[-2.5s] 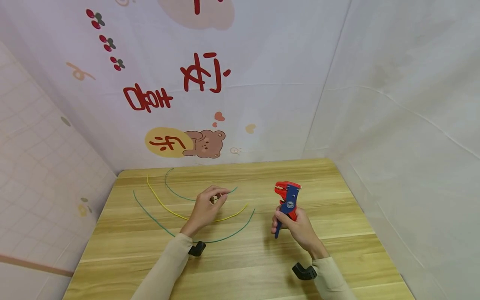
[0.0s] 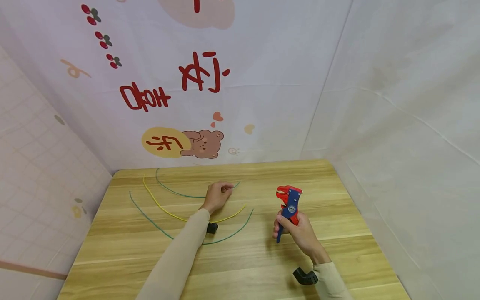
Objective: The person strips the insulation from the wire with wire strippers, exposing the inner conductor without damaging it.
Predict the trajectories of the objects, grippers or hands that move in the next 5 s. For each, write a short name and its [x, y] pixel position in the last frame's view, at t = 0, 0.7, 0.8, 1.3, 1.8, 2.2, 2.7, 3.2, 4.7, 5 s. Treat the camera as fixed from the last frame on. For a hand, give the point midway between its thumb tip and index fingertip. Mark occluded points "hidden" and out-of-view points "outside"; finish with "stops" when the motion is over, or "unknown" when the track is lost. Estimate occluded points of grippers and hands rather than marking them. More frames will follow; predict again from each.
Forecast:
left hand: [232, 189] [232, 191] [231, 191] [231, 192] [231, 190] [229, 187] [225, 187] [227, 193] [225, 219] [225, 222]

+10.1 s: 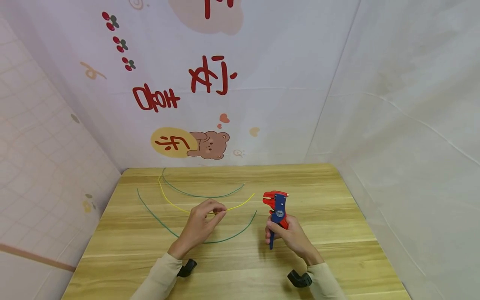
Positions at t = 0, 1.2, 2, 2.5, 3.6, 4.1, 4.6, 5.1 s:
red and blue wire stripper: [278, 216] [270, 215] [267, 218] stops
right hand: [268, 227] [261, 230] [259, 233] [259, 234] [258, 238] stops

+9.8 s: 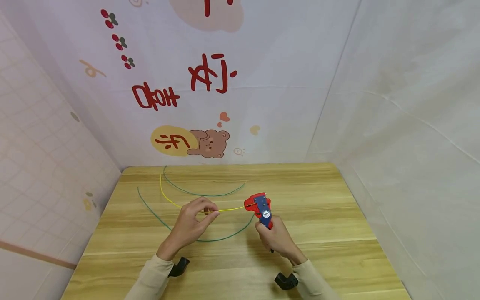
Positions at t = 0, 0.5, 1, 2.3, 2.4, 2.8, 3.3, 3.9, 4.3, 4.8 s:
red and blue wire stripper: [265, 217] [265, 216] [266, 216] [276, 214] stops
yellow wire: [193, 210] [193, 210] [192, 210] [186, 209] [186, 209] [185, 209] [183, 211] stops
left hand: [218, 215] [217, 214] [217, 214] [210, 214] stops

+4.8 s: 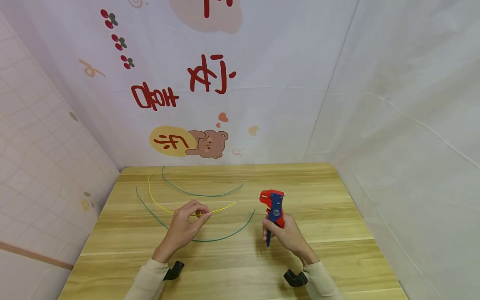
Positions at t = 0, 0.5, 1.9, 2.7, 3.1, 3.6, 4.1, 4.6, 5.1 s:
left hand: [209, 217] [211, 217] [213, 213] [215, 211] stops

